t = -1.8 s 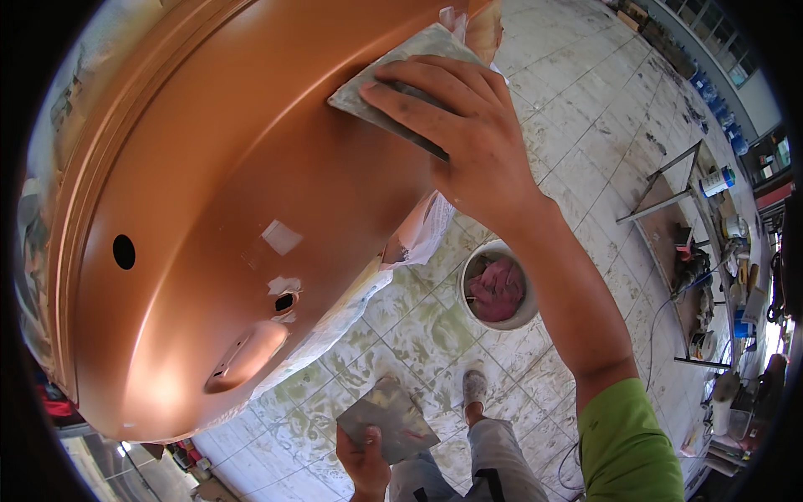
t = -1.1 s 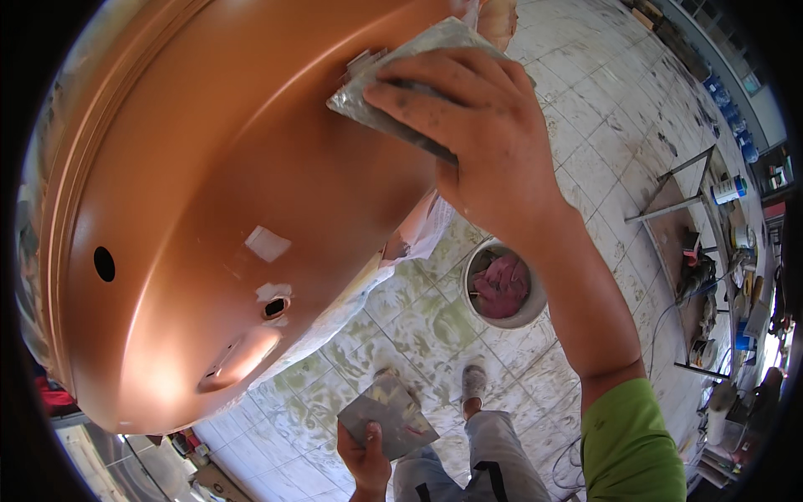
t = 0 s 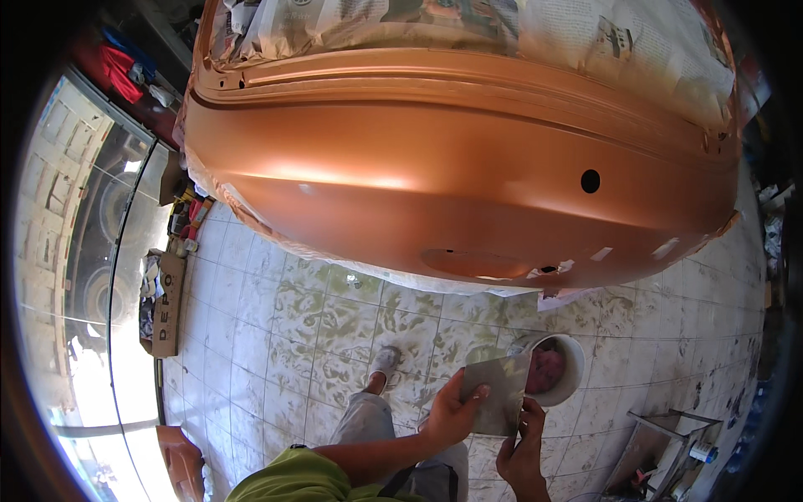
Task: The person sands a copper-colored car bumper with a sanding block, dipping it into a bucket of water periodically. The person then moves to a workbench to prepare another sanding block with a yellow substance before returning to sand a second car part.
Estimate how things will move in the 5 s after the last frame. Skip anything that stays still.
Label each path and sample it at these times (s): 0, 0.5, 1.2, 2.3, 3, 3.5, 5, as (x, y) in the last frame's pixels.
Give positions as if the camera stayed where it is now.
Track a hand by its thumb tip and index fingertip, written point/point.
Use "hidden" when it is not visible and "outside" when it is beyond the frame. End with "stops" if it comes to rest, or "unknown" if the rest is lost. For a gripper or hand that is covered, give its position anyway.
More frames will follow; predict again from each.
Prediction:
large metal putty spreader with yellow and red smears: (494, 394) (381, 351) (347, 352) (322, 335) (390, 410) (389, 404) (411, 348)
dark gray metal putty spreader: (522, 420) (443, 414) (364, 418) (379, 399) (415, 430) (404, 414) (444, 389)
left hand: (482, 386)/(480, 373) (372, 348)/(376, 335) (333, 346)/(344, 334) (312, 334)/(318, 310) (384, 406)/(384, 389) (385, 402)/(388, 387) (405, 348)/(414, 330)
right hand: (506, 442)/(514, 413) (451, 423)/(456, 398) (370, 381)/(339, 387) (381, 397)/(394, 382) (415, 431)/(418, 422) (399, 405)/(397, 398) (438, 397)/(445, 390)

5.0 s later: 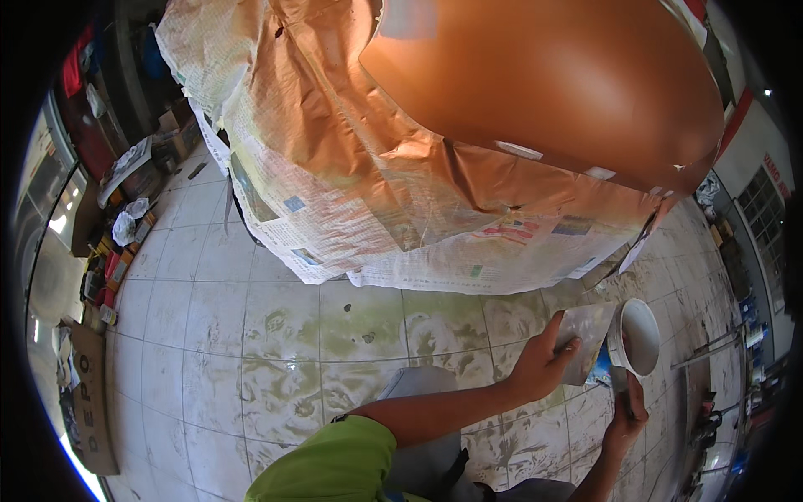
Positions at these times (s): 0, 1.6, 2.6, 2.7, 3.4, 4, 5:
large metal putty spreader with yellow and red smears: (583, 341) (265, 308) (259, 309) (257, 309) (267, 307) (287, 314) (452, 362)
dark gray metal putty spreader: (621, 380) (415, 236) (410, 165) (410, 166) (412, 162) (401, 203) (531, 333)
left hand: (578, 345)/(569, 319) (242, 314)/(222, 288) (238, 311)/(227, 282) (238, 313)/(227, 283) (250, 312)/(236, 278) (271, 315)/(259, 285) (450, 360)/(443, 342)
right hand: (617, 397)/(624, 379) (417, 275)/(421, 203) (371, 195)/(398, 124) (372, 194)/(400, 125) (372, 191)/(399, 119) (389, 246)/(404, 166) (546, 345)/(547, 326)

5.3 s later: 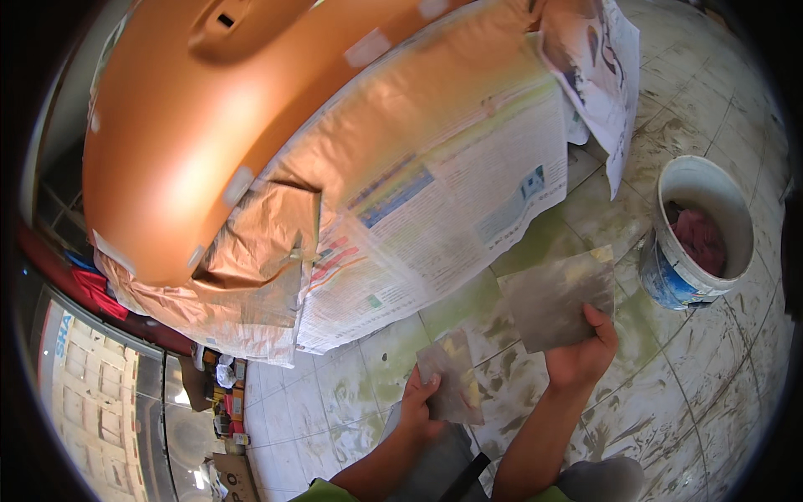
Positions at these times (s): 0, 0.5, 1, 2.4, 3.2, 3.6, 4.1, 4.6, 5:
large metal putty spreader with yellow and red smears: (452, 378) (510, 332) (494, 316) (514, 328) (561, 327) (565, 334) (568, 324) (559, 217) (627, 171)
dark gray metal putty spreader: (558, 297) (673, 243) (625, 227) (604, 232) (643, 237) (644, 244) (671, 254) stops
left hand: (441, 377)/(437, 353) (502, 336)/(480, 282) (490, 313)/(469, 267) (509, 333)/(498, 298) (559, 325)/(550, 298) (560, 338)/(552, 309) (567, 328)/(558, 301) (563, 216)/(525, 173) (622, 160)/(584, 128)
right hand: (588, 310)/(586, 277) (699, 268)/(696, 228) (640, 245)/(640, 212) (613, 247)/(613, 218) (652, 254)/(651, 221) (655, 263)/(653, 229) (679, 271)/(678, 230) (654, 285)/(678, 223) (672, 311)/(673, 237)

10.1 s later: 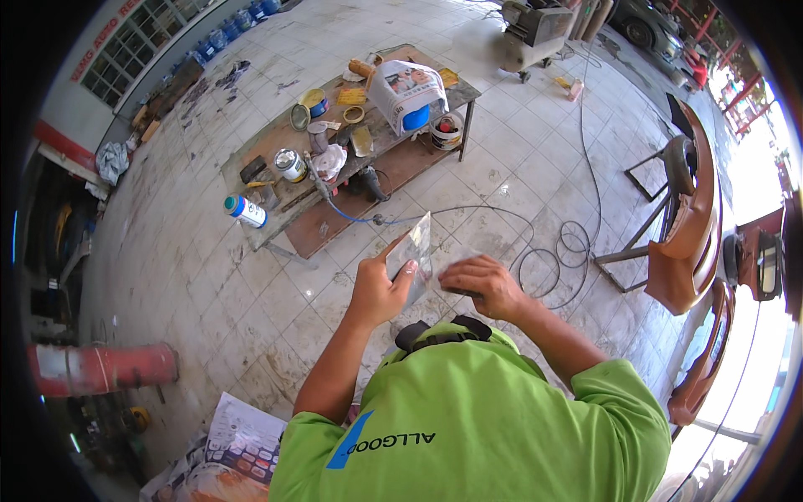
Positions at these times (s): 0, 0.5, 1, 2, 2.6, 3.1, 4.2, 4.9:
large metal putty spreader with yellow and red smears: (410, 257) (440, 266) (428, 276) (424, 271) (437, 253) (447, 239) (532, 216) (441, 234)
dark gray metal putty spreader: (460, 290) (492, 281) (520, 272) (430, 314) (459, 317) (488, 321) (547, 283) (480, 302)
left hand: (412, 262)/(410, 240) (430, 260)/(430, 249) (416, 267)/(421, 265) (428, 284)/(422, 260) (386, 286)/(394, 252) (383, 295)/(374, 264) (371, 252)/(369, 259) (425, 200)/(432, 205)
right hand: (473, 290)/(446, 285) (480, 296)/(463, 278) (531, 279)/(521, 261) (421, 262)/(404, 261) (395, 265)/(383, 286) (475, 247)/(476, 269) (554, 219)/(547, 229) (460, 248)/(463, 255)

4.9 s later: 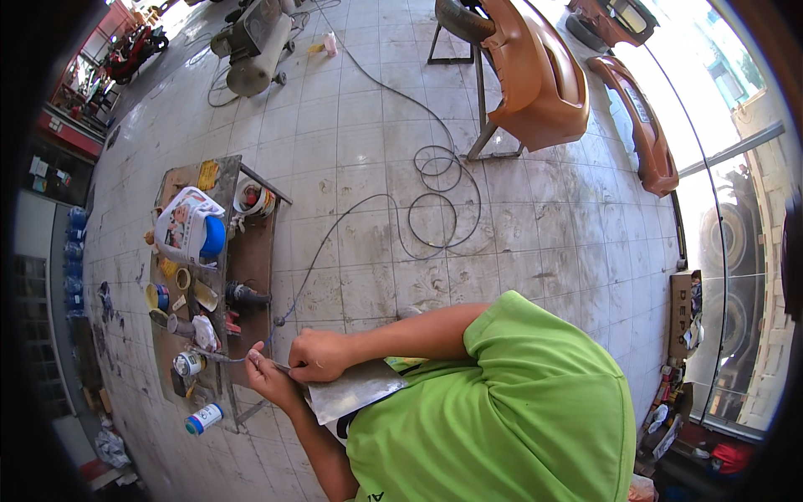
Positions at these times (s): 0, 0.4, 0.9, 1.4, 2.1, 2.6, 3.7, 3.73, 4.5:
large metal putty spreader with yellow and red smears: (281, 368) (263, 370) (216, 388) (224, 416) (230, 436) (321, 501) (257, 467) (247, 466) (130, 370)
dark gray metal putty spreader: (354, 390) (305, 358) (231, 348) (207, 408) (192, 427) (174, 368) (147, 284) (143, 283) (113, 334)
left hand: (251, 351)/(261, 343) (272, 402)/(268, 398) (225, 393)/(201, 377) (221, 424)/(229, 409) (236, 447)/(236, 432) outside/(334, 494) (256, 474)/(265, 475) (244, 469)/(252, 471) (132, 381)/(133, 379)
right hand: (295, 377)/(307, 370) (256, 341)/(270, 340) (201, 329)/(225, 347) (202, 410)/(190, 398) (195, 422)/(192, 431) (177, 360)/(181, 361) (141, 285)/(142, 278) (138, 283)/(139, 276) (118, 332)/(109, 343)

